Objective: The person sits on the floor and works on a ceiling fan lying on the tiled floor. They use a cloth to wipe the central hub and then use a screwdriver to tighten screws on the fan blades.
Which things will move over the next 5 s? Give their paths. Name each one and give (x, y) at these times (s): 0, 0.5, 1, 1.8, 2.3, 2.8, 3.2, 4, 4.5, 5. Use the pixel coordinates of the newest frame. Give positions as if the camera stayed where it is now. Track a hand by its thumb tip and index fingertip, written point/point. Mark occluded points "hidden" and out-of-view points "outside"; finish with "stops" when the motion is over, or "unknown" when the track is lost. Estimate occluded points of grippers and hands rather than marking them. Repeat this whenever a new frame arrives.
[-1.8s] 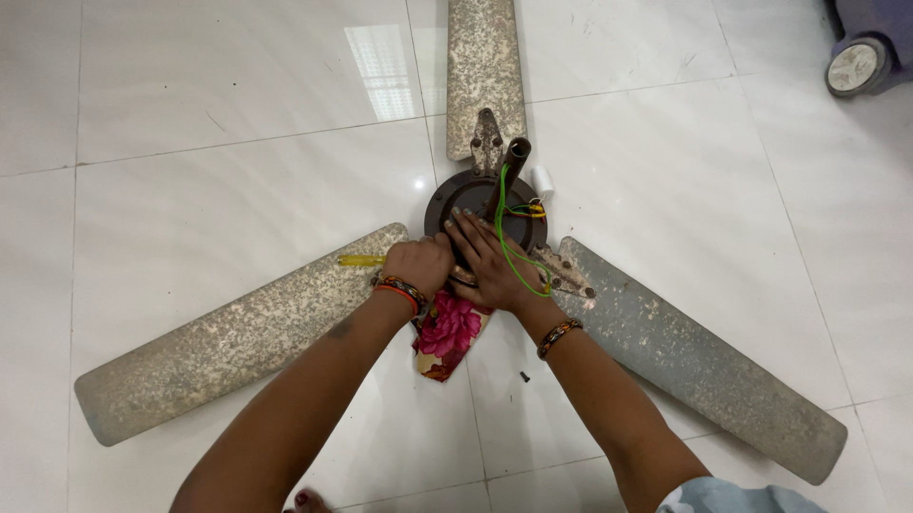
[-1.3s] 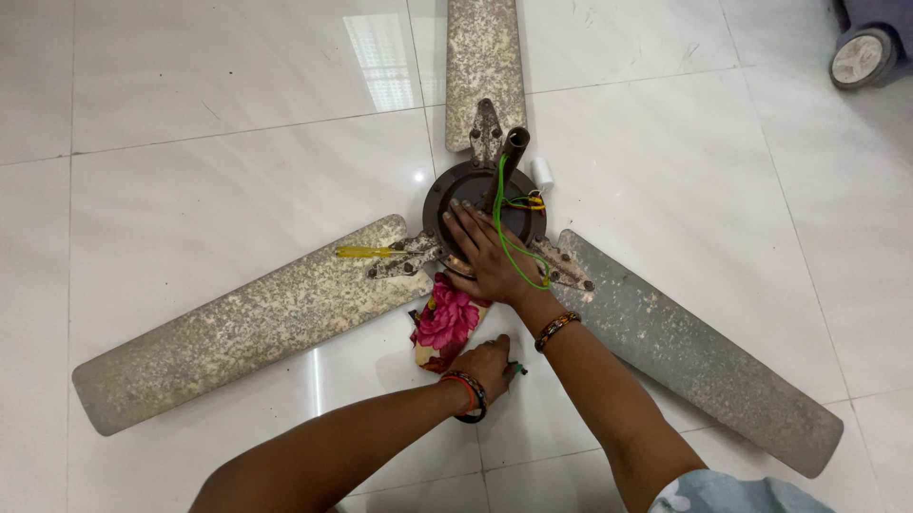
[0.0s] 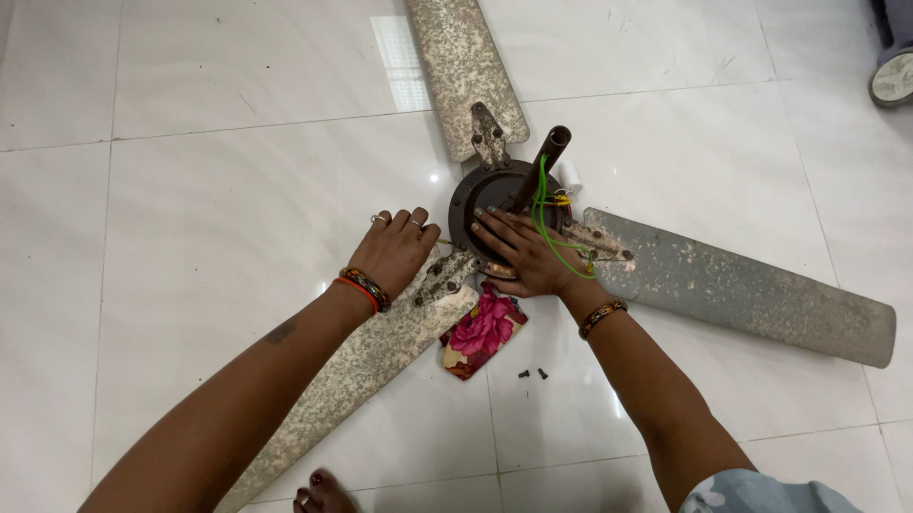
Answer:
left hand: (413, 251)/(424, 235) (416, 247)/(427, 233) (437, 248)/(445, 227) (460, 266)/(455, 248) (457, 253)/(452, 243) (456, 258)/(449, 241) (475, 242)/(473, 221) (474, 243)/(479, 227) (480, 242)/(469, 231) (467, 241)/(470, 225)

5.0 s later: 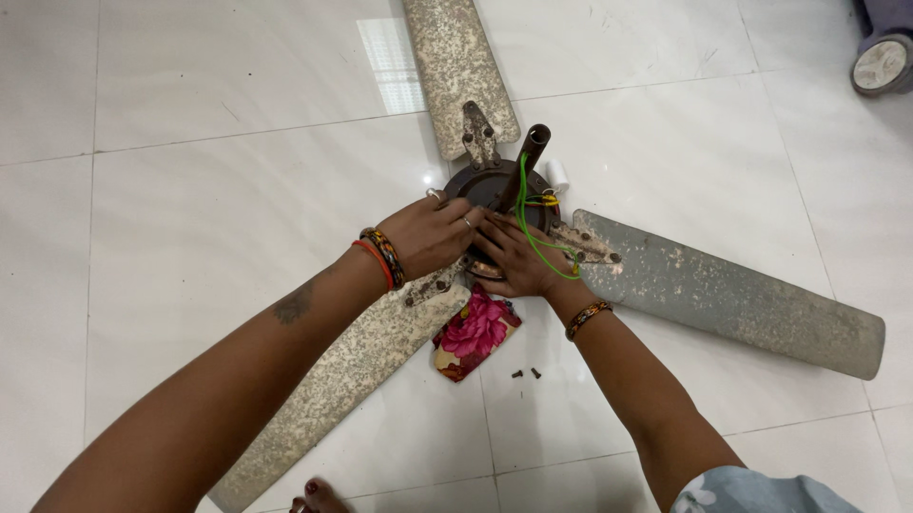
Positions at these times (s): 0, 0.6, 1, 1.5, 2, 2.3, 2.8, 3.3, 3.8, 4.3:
yellow screwdriver: hidden hidden hidden hidden hidden hidden (433, 239) (393, 249) stops
left hand: (452, 244)/(455, 228) (449, 247)/(451, 229) (454, 234)/(465, 211) (448, 236)/(453, 213) (437, 233)/(426, 223) (451, 236)/(456, 209) (436, 233)/(393, 241) (396, 279)/(379, 285) (398, 270)/(378, 280) (399, 271)/(377, 283)
right hand: (475, 282)/(473, 229) (473, 281)/(466, 226) (477, 281)/(468, 233) (473, 282)/(465, 227) (472, 281)/(463, 225) (472, 280)/(464, 226) (472, 282)/(461, 223) (461, 252)/(469, 234) (444, 248)/(454, 234) (445, 250)/(453, 233)

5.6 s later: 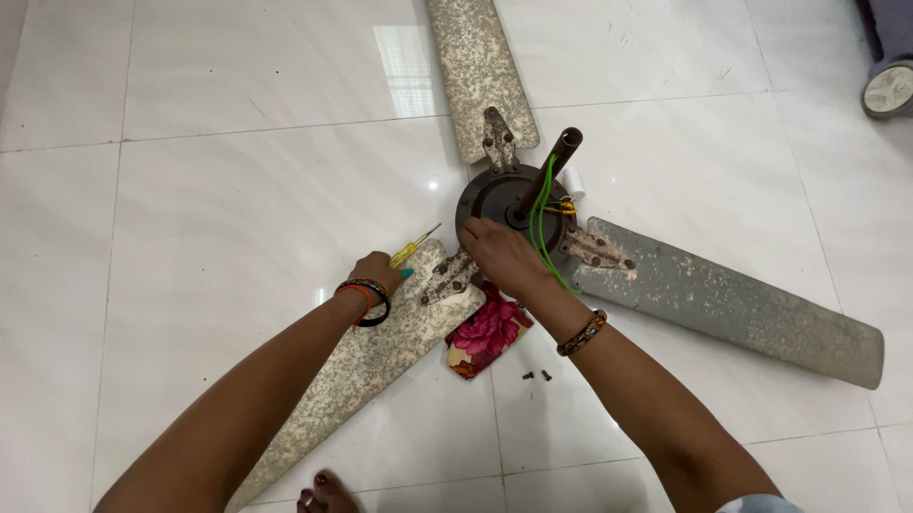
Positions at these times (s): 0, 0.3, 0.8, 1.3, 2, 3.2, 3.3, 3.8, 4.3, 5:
yellow screwdriver: (411, 248) (412, 248) (410, 249) (408, 259) (473, 230) (420, 255) (427, 261) (478, 277) hidden hidden
speckled beige fan blade: (354, 370) (353, 371) (352, 370) (307, 374) (247, 201) (395, 181) stops
left hand: (411, 272)/(391, 283) (412, 273)/(391, 284) (410, 274)/(391, 286) (400, 280)/(384, 292) (434, 239)/(428, 233) (410, 261)/(388, 274) (410, 272)/(394, 278) (473, 296)/(456, 283) (616, 320)/(625, 298) (631, 231)/(624, 228)
right hand: (482, 255)/(468, 242) (463, 251)/(477, 240) (520, 327)/(517, 321) (456, 320)/(458, 273) (472, 298)/(473, 274) (447, 311)/(476, 281) (453, 320)/(478, 293) (511, 332)/(520, 311) (618, 301)/(621, 287) (609, 286)/(638, 239)

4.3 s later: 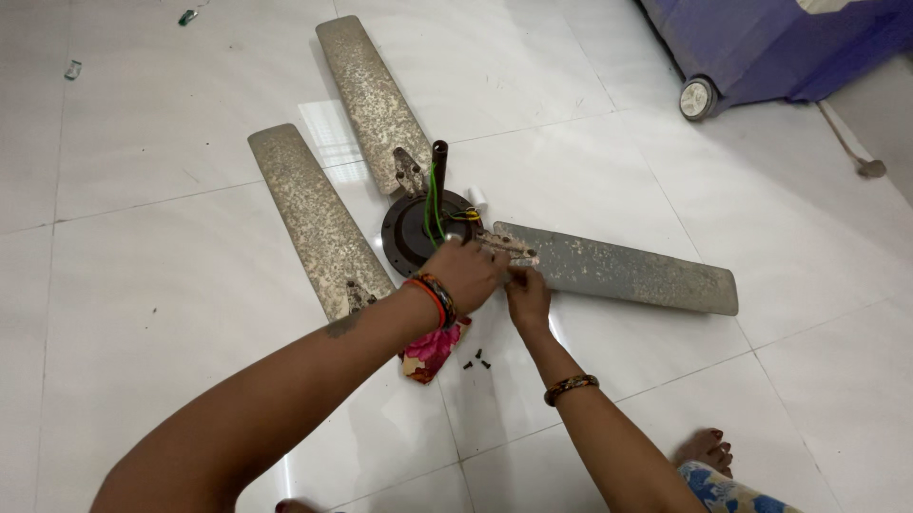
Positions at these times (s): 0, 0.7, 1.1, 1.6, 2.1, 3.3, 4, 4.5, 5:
yellow screwdriver: hidden hidden hidden hidden hidden hidden hidden (523, 246) (510, 225)
ceiling fan with brown motor: (432, 235) (432, 235) (432, 235) (432, 235) (432, 235) (442, 231) stops
left hand: (484, 280)/(489, 263) (497, 218)/(493, 218) (493, 224)/(486, 221) (497, 224)/(490, 219) (494, 224)/(487, 220) (478, 221)/(472, 219) (494, 229)/(501, 215) (486, 226)/(492, 217) (488, 263)/(483, 220)
right hand: (508, 283)/(511, 272) (498, 271)/(513, 229) (495, 272)/(511, 230) (489, 274)/(507, 235) (490, 274)/(508, 232) (490, 275)/(507, 234) (511, 226)/(498, 230) (521, 226)/(509, 233) (516, 237)/(514, 235)

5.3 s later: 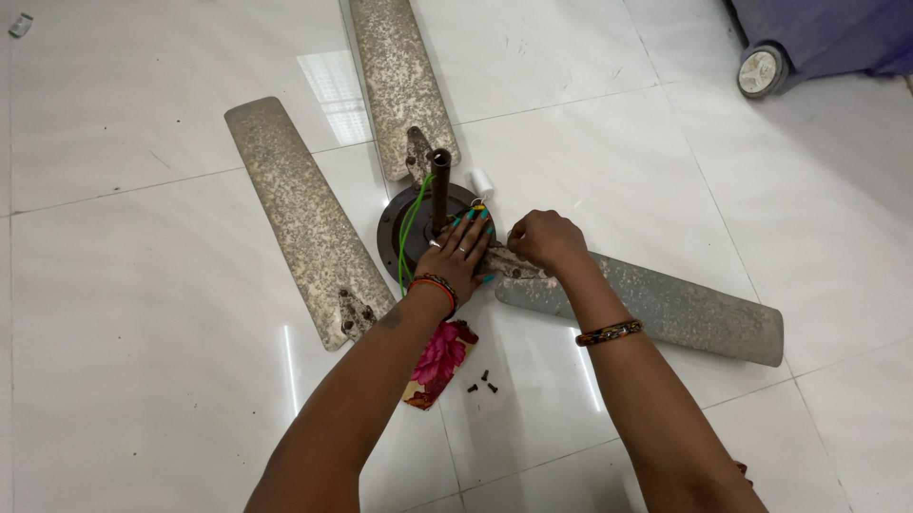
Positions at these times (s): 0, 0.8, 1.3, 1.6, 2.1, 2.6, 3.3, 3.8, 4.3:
left hand: (487, 275)/(486, 231) (487, 277)/(488, 232) (483, 285)/(488, 232) (484, 284)/(488, 234) (483, 284)/(490, 234) (480, 288)/(484, 241) (472, 264)/(483, 228) (477, 247)/(493, 229) (476, 248)/(494, 230)
right hand: (514, 248)/(514, 250) (515, 245)/(517, 239) (505, 239)/(510, 231) (511, 247)/(511, 240) (508, 244)/(517, 246) (491, 243)/(492, 239) (509, 239)/(512, 230) (503, 240)/(511, 227) (496, 239)/(509, 231)

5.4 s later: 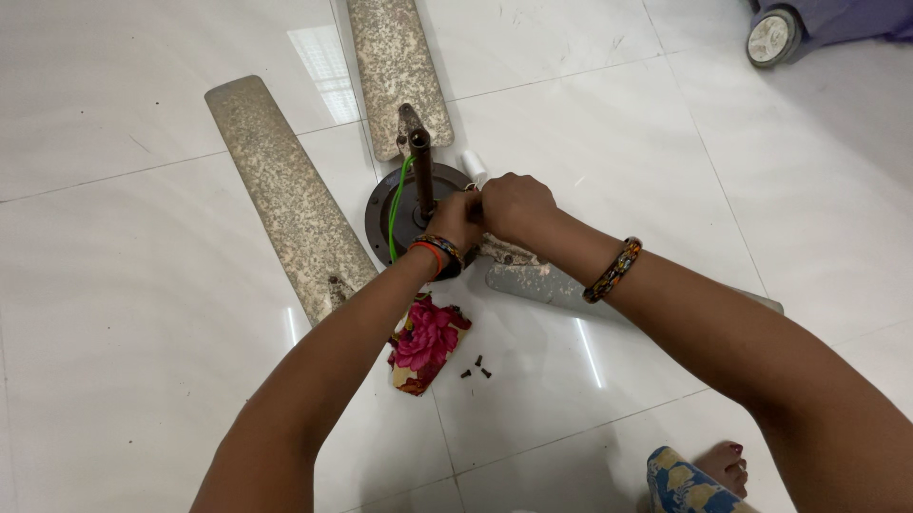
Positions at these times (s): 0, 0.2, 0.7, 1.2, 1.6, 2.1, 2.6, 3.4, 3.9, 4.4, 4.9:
left hand: (488, 222)/(492, 206) (492, 227)/(494, 215) (490, 226)/(490, 216) (491, 226)/(489, 221) (491, 223)/(499, 217) (488, 221)/(495, 219) (488, 223)/(498, 220) (481, 226)/(504, 213) (469, 222)/(503, 210) (489, 230)/(493, 222) (485, 224)/(491, 216)
right hand: (494, 217)/(502, 211) (494, 220)/(498, 212) (495, 224)/(488, 213) (507, 214)/(493, 195) (496, 219)/(501, 200) (493, 216)/(495, 198) (478, 212)/(507, 209) (496, 221)/(516, 228) (490, 218)/(522, 223) (498, 226)/(490, 212) (502, 224)/(503, 215)

